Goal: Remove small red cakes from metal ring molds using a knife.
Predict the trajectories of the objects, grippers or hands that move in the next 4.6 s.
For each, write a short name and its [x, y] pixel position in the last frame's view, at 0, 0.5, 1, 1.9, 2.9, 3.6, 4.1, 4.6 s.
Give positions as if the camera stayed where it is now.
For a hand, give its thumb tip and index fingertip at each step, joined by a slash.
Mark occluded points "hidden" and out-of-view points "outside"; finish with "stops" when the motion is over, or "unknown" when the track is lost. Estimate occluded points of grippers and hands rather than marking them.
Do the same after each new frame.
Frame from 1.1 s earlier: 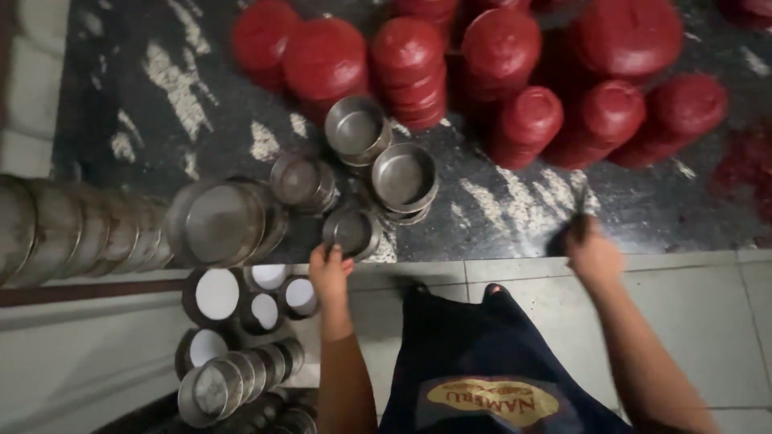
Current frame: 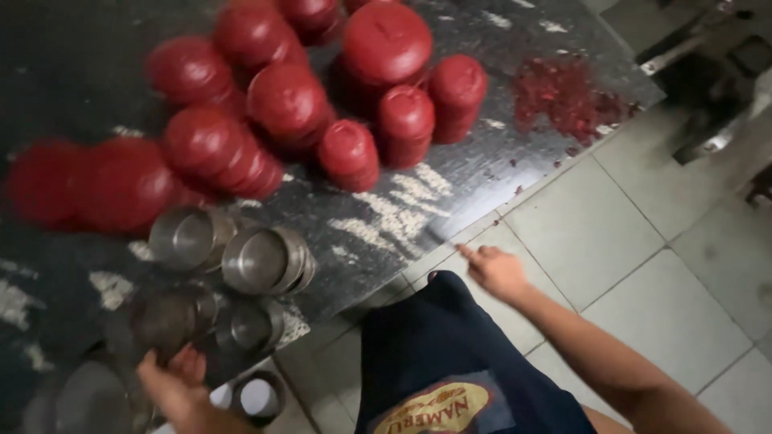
small round metal cake mold: [163, 325] [118, 332] [146, 309] [261, 253] [307, 240] [391, 228] [417, 207] [415, 217]
black-handled knife: [446, 240] [472, 201] [491, 201] [477, 201] [585, 181] [528, 228] [472, 248] [439, 231]
left hand: [149, 354]/[180, 350] [128, 372]/[160, 353] [140, 366]/[152, 347] [254, 283]/[235, 292] [291, 265]/[281, 262] [367, 239]/[353, 223] [428, 203]/[411, 180] [426, 205]/[419, 186]
right hand: [472, 268]/[462, 245] [497, 221]/[492, 199] [493, 222]/[492, 199] [494, 233]/[488, 208] [577, 189]/[574, 198] [543, 242]/[546, 233] [476, 254]/[478, 261] [421, 239]/[426, 247]

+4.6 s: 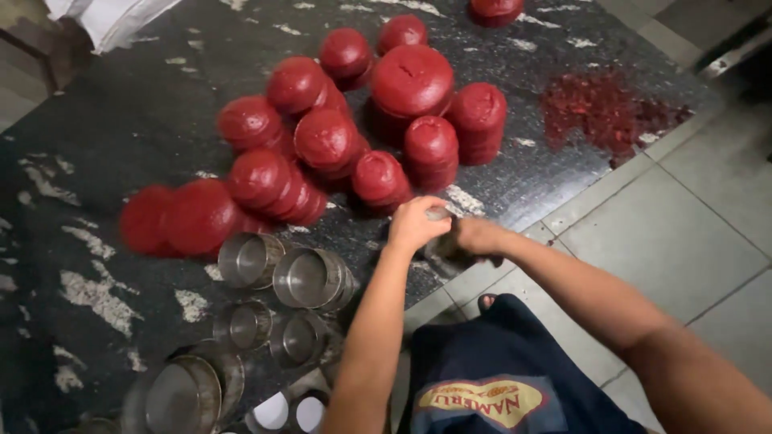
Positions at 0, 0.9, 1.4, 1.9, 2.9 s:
black-handled knife: [466, 245] [448, 247] [448, 256] [455, 244] [452, 234]

